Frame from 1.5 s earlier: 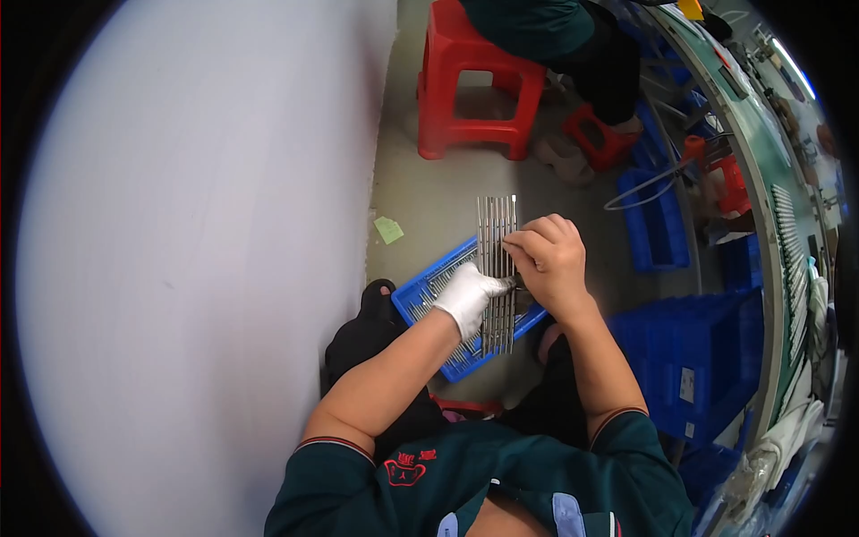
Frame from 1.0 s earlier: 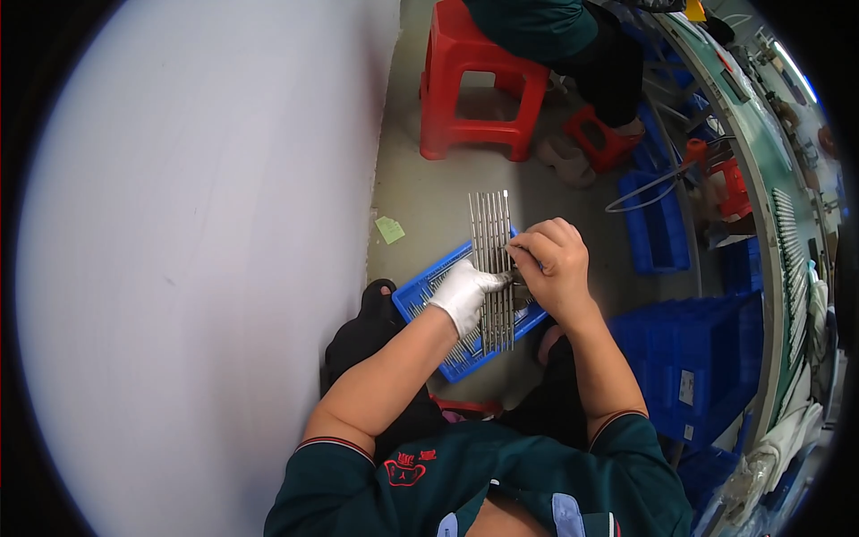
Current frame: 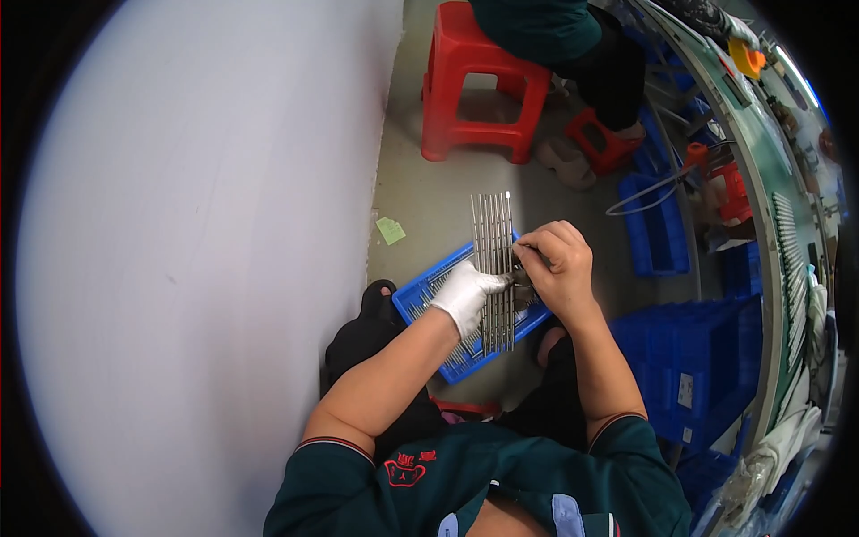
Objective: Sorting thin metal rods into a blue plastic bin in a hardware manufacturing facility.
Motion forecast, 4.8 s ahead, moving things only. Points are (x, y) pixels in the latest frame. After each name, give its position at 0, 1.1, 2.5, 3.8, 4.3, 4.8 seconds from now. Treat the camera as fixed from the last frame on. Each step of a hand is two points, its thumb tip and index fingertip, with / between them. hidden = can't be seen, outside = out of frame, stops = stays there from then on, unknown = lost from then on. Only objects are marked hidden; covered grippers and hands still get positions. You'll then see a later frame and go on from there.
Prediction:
bunch of thin metal rods: (494, 271) (495, 272) (493, 269) (477, 255) (477, 259) (477, 262)
left hand: (510, 277)/(517, 260) (512, 280)/(517, 262) (510, 275)/(519, 260) (476, 224)/(497, 232) (475, 228)/(493, 232) (479, 238)/(490, 234)
right hand: (522, 248)/(527, 245) (525, 241)/(529, 237) (528, 243)/(533, 240) (518, 243)/(524, 239) (509, 248)/(514, 244) (503, 258)/(504, 252)

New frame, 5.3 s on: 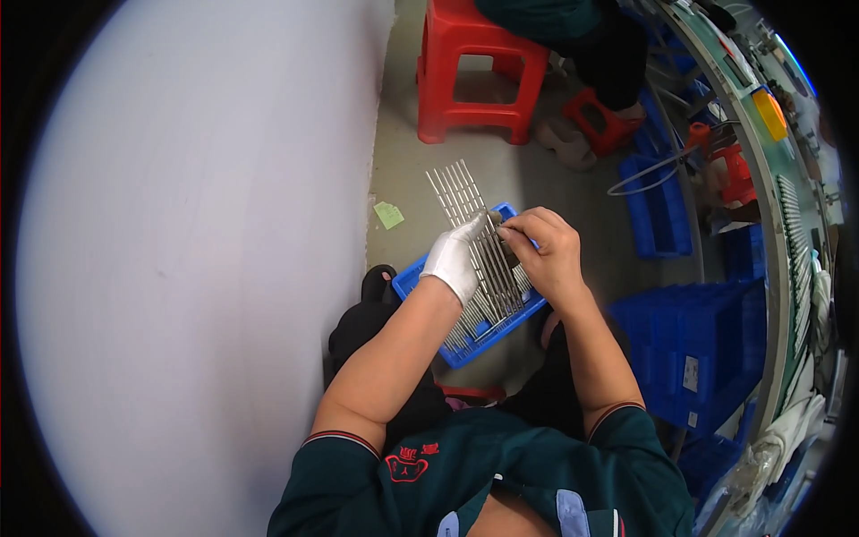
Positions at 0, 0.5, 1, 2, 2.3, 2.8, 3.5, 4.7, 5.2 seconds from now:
right hand: (508, 232)/(513, 228) (499, 241)/(502, 236) (503, 235)/(508, 231) (499, 238)/(503, 233) (496, 241)/(497, 235) (498, 239)/(503, 234) (498, 240)/(501, 236) (493, 244)/(497, 239) (484, 249)/(485, 242)

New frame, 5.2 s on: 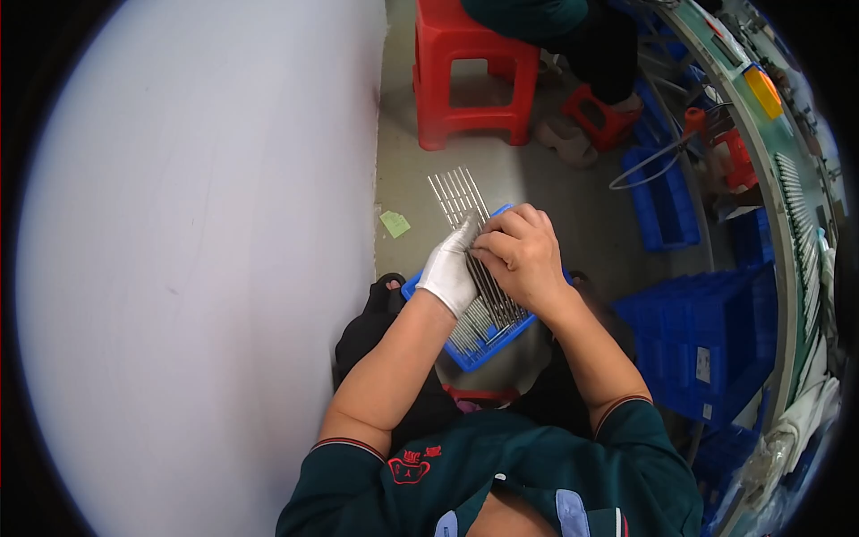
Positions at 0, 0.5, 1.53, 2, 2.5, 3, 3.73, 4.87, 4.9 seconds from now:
bunch of thin metal rods: (481, 254) (483, 254) (471, 244) (469, 244) (467, 242) stops
left hand: (465, 215)/(489, 215) (467, 213)/(492, 216) (469, 216)/(476, 206) (471, 220)/(476, 208) (469, 220)/(472, 209) stops
right hand: (484, 252)/(485, 245) (487, 248)/(490, 240) (511, 240)/(516, 236) (505, 248)/(507, 245) (503, 247)/(508, 243) (498, 249)/(501, 246) (496, 252)/(498, 246) stops

